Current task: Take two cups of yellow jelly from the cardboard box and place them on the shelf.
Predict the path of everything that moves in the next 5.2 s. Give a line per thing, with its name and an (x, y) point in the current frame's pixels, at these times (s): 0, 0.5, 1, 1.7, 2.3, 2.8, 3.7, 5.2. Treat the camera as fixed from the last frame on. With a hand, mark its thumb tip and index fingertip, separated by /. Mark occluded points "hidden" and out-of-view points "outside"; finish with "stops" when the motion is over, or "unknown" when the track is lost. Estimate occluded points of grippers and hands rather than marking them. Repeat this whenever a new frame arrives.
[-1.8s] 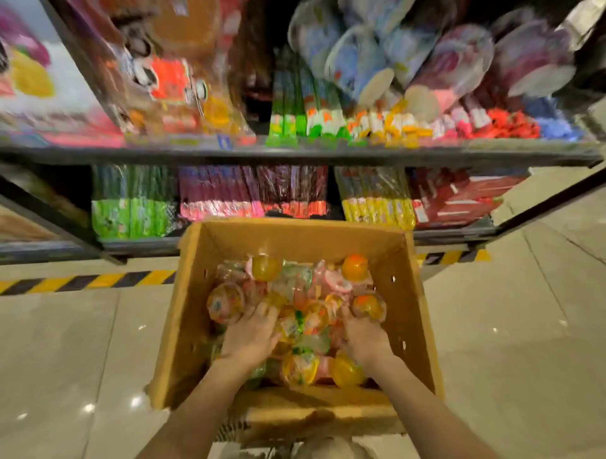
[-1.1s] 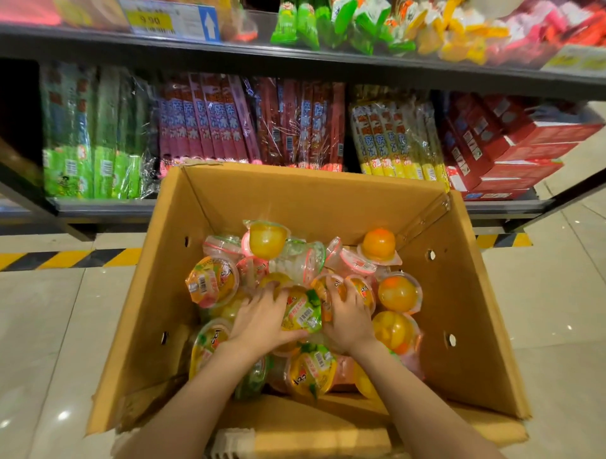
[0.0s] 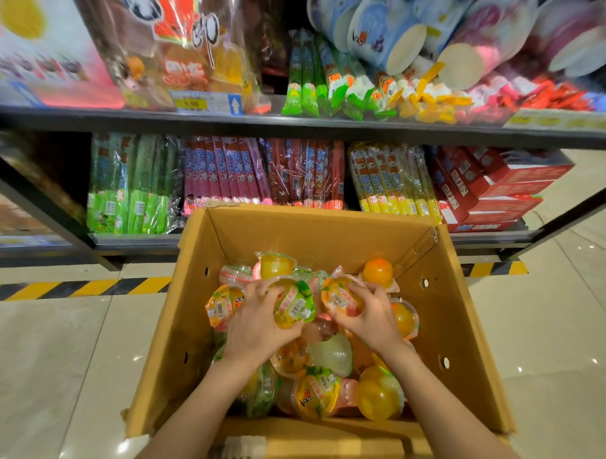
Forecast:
yellow jelly cup with green-edged lid: (292, 303) outside hidden hidden hidden hidden hidden hidden
yellow jelly cup with orange lid: (341, 296) outside hidden hidden hidden hidden hidden hidden
left hand: (304, 319)/(283, 283) (338, 2)/outside unknown
right hand: (330, 311)/(348, 283) (441, 18)/outside unknown

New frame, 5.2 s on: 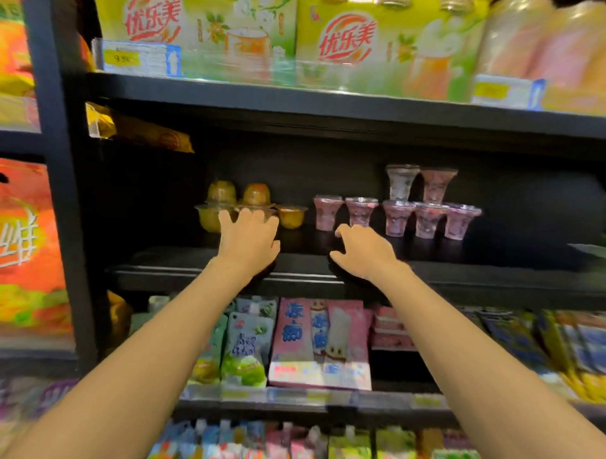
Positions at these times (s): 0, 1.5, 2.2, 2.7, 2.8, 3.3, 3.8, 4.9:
left hand: (279, 237)/(270, 221) outside outside outside outside outside outside outside
right hand: (331, 250)/(339, 232) outside outside outside outside outside outside outside

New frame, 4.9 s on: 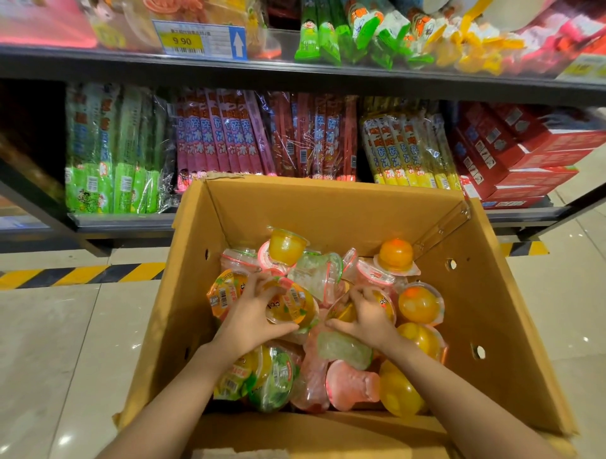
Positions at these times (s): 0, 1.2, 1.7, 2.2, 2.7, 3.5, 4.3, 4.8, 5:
yellow jelly cup with yellow-green lid: (365, 308) outside hidden hidden hidden hidden hidden hidden hidden
left hand: (297, 323)/(287, 287) (306, 63)/outside unknown
right hand: (326, 324)/(344, 296) (422, 89)/outside unknown

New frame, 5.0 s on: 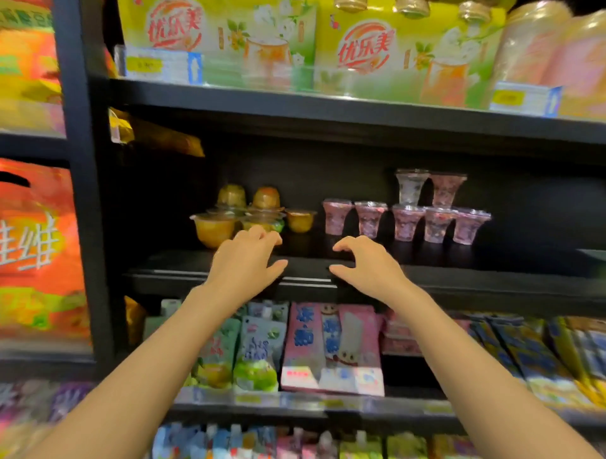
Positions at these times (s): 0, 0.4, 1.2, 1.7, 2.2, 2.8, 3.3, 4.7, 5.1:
left hand: (294, 259)/(286, 236) (404, 425)/(391, 388) outside outside outside outside outside outside outside
right hand: (334, 267)/(335, 247) (454, 435)/(443, 397) outside outside outside outside outside outside outside

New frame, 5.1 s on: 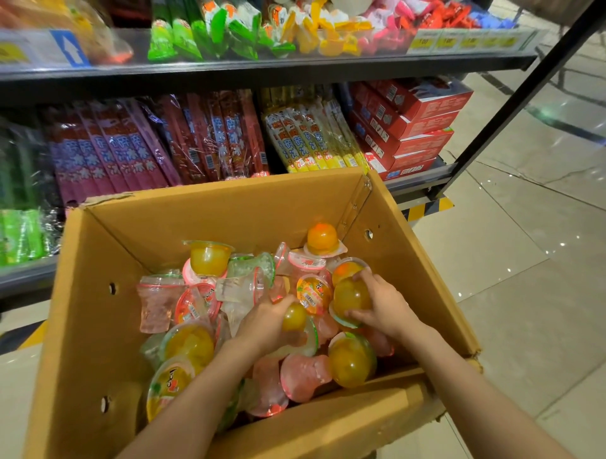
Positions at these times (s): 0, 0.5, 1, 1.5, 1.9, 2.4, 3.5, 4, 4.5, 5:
yellow jelly cup with orange lid: (293, 318) (269, 275) hidden hidden hidden hidden hidden hidden hidden hidden
yellow jelly cup with green rim: (350, 298) (341, 269) hidden hidden hidden hidden hidden hidden hidden hidden
left hand: (305, 340)/(298, 301) (284, 282)/(264, 249) unknown
right hand: (343, 311)/(351, 275) (331, 273)/(342, 242) unknown

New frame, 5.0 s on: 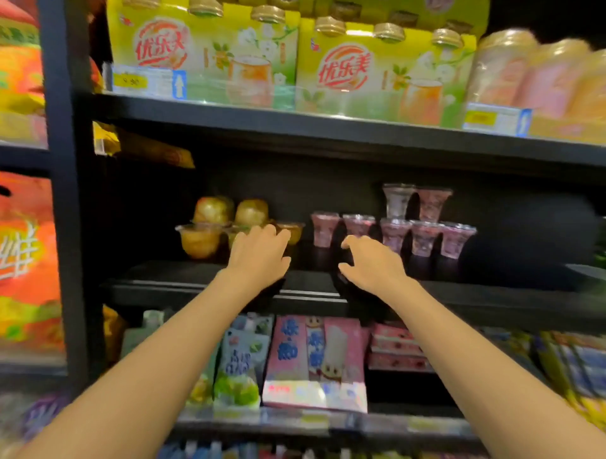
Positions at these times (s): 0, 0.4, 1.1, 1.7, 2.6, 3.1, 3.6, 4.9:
left hand: (290, 252)/(284, 231) (377, 403)/(366, 368) outside outside outside outside outside outside
right hand: (340, 260)/(343, 242) (415, 403)/(408, 363) outside outside outside outside outside outside

